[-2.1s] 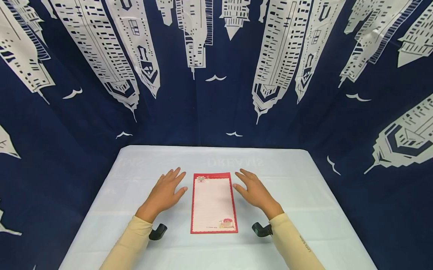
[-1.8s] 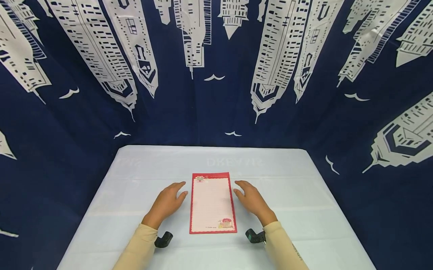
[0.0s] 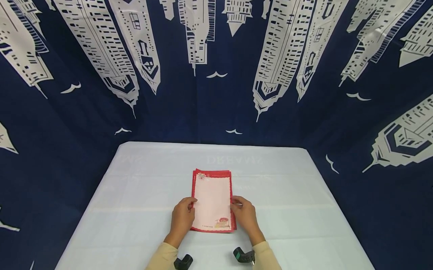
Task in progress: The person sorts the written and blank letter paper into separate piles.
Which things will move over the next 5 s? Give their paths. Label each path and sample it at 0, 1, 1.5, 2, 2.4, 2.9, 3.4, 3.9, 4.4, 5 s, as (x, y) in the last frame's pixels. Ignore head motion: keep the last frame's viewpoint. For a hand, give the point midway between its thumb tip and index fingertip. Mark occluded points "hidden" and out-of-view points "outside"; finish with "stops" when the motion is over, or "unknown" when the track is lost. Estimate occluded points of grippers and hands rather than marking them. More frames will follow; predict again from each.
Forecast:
blank red-bordered letter paper: (212, 200) (173, 191) (165, 197) stops
left hand: (199, 204) (155, 198) (146, 202) (145, 205) (158, 198) (191, 198) (199, 199) (200, 199) stops
right hand: (236, 201) (198, 189) (189, 195) (193, 194) (207, 190) (232, 192) (235, 196) (234, 197) (236, 197) (242, 196)

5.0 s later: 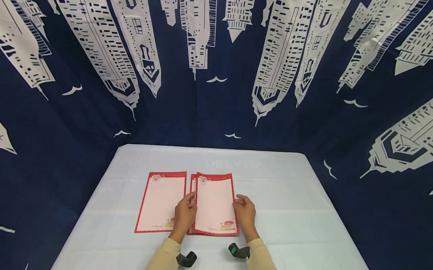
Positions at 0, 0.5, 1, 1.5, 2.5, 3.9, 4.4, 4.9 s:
written red-bordered letter paper: (216, 204) (238, 203) (256, 203) stops
blank red-bordered letter paper: hidden (209, 204) (209, 204) (209, 204) (209, 204) (208, 203) (188, 197) (169, 200)
left hand: (200, 199) (221, 199) (240, 199) (241, 206) (203, 200) (192, 201) (171, 199) (151, 201)
right hand: (240, 199) (263, 200) (282, 202) (284, 204) (248, 203) (234, 200) (213, 194) (193, 198)

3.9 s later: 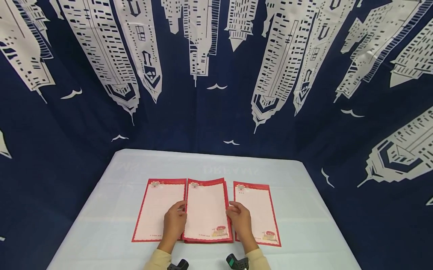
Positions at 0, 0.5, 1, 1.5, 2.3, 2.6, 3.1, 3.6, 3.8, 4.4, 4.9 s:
blank red-bordered letter paper: (206, 210) (186, 204) (167, 206) stops
written red-bordered letter paper: hidden (209, 211) (209, 211) (209, 211) (209, 211) (209, 211) (209, 211) (211, 211) (212, 210) (225, 208) (247, 209)
left hand: (190, 208) (168, 206) (148, 207) (144, 210) (167, 206) (191, 209) (197, 212) (201, 213) (200, 213) (210, 208) (233, 208)
right hand: (233, 206) (211, 200) (191, 204) (187, 208) (218, 206) (230, 206) (233, 208) (234, 209) (236, 208) (250, 206) (273, 208)

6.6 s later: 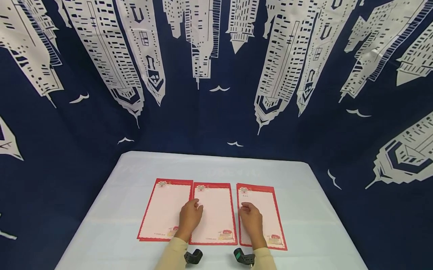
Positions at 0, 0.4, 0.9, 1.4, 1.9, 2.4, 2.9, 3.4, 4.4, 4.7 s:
blank red-bordered letter paper: (213, 212) (213, 212) (213, 213) (215, 210) (207, 209) (183, 208) (166, 207) stops
left hand: (206, 204) (198, 208) (201, 210) (202, 209) (191, 207) (166, 210) (148, 209) (145, 211) (183, 208) (199, 211)
right hand: (245, 206) (236, 208) (236, 209) (238, 207) (232, 205) (207, 204) (191, 204) (192, 206) (234, 207) (240, 209)

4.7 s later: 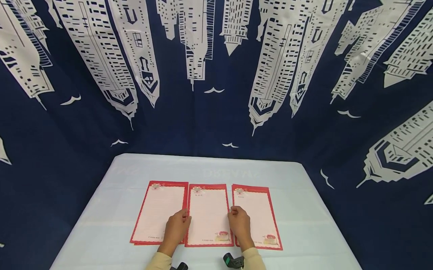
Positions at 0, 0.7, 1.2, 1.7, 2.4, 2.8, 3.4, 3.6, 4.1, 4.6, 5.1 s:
written red-bordered letter paper: (209, 214) (210, 213) (215, 215) (237, 214) (257, 215) stops
left hand: (194, 213) (198, 215) (198, 215) (222, 212) (244, 214) (241, 215) (217, 212) (206, 213) (198, 214) (198, 214) (187, 212)
right hand: (235, 210) (234, 211) (240, 210) (260, 211) (284, 214) (281, 218) (253, 211) (241, 210) (231, 211) (232, 210) (229, 206)

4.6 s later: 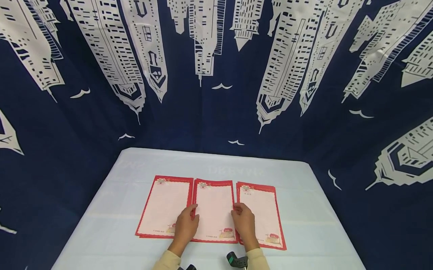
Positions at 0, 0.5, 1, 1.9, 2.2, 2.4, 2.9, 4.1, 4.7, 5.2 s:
blank red-bordered letter paper: (214, 209) (209, 209) (187, 207) (168, 207) stops
written red-bordered letter paper: hidden hidden (212, 210) (212, 210) (212, 210) (212, 210) (212, 210) (216, 208) (237, 208) (257, 211)
left hand: (203, 210) (193, 208) (169, 206) (146, 207) (148, 207) (157, 205) (193, 210) (199, 210) (222, 209) (242, 211)
right hand: (237, 208) (234, 204) (212, 203) (194, 204) (209, 203) (223, 202) (238, 208) (241, 207) (263, 208) (284, 212)

